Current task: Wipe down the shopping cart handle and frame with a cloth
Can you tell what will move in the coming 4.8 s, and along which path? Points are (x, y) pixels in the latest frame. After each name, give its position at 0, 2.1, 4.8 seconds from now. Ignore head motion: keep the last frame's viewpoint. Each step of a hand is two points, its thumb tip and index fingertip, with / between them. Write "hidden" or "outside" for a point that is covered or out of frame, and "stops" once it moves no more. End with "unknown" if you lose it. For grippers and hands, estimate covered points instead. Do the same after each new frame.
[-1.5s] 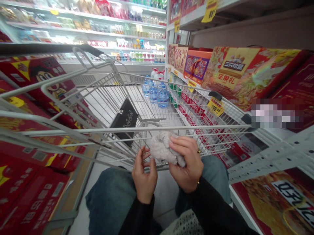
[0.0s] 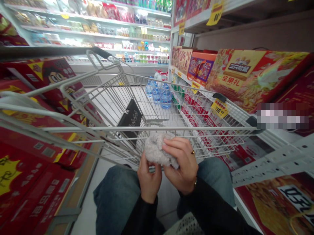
light gray cloth: (158, 148) (146, 146) (122, 149)
left hand: (157, 162)/(154, 159) (150, 161)/(142, 153) unknown
right hand: (170, 157)/(162, 148) (157, 154)/(149, 145) (137, 157)/(121, 147)

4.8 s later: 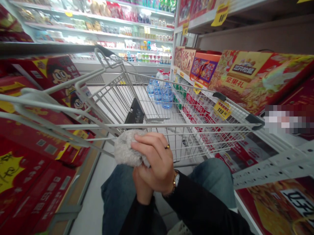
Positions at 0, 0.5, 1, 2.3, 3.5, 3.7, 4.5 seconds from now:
light gray cloth: (129, 148) (148, 155) (151, 155) (162, 164) (169, 161) (168, 162) (170, 160)
right hand: (143, 156)/(129, 146) (158, 160)/(150, 153) (160, 160)/(154, 155) (170, 166)/(166, 163) (177, 164)/(173, 161) (176, 165)/(173, 163) (178, 162)/(176, 160)

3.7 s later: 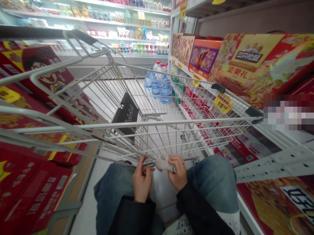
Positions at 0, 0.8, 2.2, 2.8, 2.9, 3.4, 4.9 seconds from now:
light gray cloth: (163, 163) (166, 160) (176, 157) (177, 155) (176, 155) (178, 155) (179, 157)
left hand: (150, 166)/(145, 157) (157, 168)/(151, 156) (159, 164)/(154, 155) (158, 164)/(153, 156) (158, 164)/(153, 156) (158, 164)/(152, 156) (147, 161)/(142, 157)
right hand: (172, 165)/(168, 163) (174, 162)/(172, 160) (184, 159)/(182, 156) (186, 158)/(184, 155) (185, 158)/(184, 155) (186, 158)/(184, 152) (188, 160)/(185, 152)

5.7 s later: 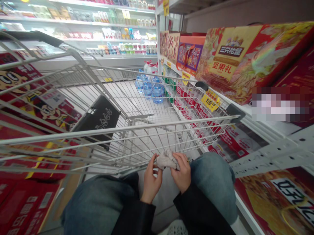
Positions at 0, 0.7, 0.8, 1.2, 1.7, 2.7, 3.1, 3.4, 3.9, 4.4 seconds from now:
left hand: (160, 168)/(156, 155) (156, 165)/(155, 156) (156, 165)/(155, 156) (155, 165)/(153, 156) (154, 166)/(154, 157) (152, 166)/(153, 158) (151, 167)/(151, 158) (149, 167)/(148, 157) (144, 166)/(143, 156) (143, 166)/(142, 156)
right hand: (174, 163)/(171, 155) (176, 161)/(173, 154) (175, 162)/(172, 156) (174, 161)/(172, 156) (176, 163)/(173, 157) (178, 163)/(175, 158) (178, 164)/(175, 159) (175, 166)/(171, 161) (173, 167)/(169, 161) (176, 166)/(172, 160)

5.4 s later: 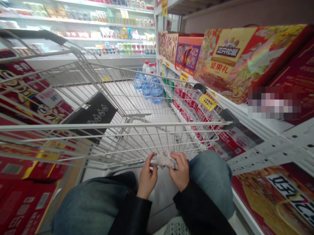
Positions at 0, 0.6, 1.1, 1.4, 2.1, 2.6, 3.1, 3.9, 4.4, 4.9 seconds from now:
light gray cloth: (165, 159) (167, 159) (170, 158) (172, 158) (172, 158) (175, 157) (175, 157) (176, 156) (177, 156) (180, 155)
left hand: (155, 165)/(154, 154) (155, 165)/(154, 154) (155, 165)/(154, 154) (155, 165)/(154, 154) (155, 165)/(154, 154) (154, 165)/(153, 154) (154, 165)/(153, 154) (168, 166)/(165, 150) (169, 164)/(168, 151) (166, 163)/(166, 152)
right hand: (174, 162)/(170, 157) (176, 163)/(172, 156) (178, 162)/(175, 156) (180, 162)/(177, 156) (180, 162)/(177, 157) (184, 161)/(181, 156) (184, 161)/(182, 156) (185, 160)/(183, 154) (186, 161)/(183, 154) (188, 160)/(186, 154)

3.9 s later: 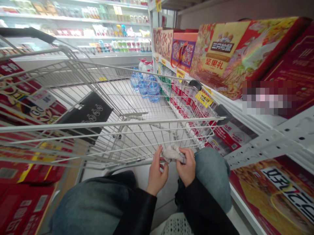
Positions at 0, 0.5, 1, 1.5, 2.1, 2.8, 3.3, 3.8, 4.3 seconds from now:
left hand: (165, 164)/(161, 148) (165, 162)/(165, 149) (163, 161)/(163, 150) (159, 161)/(159, 151) (157, 161)/(157, 152) stops

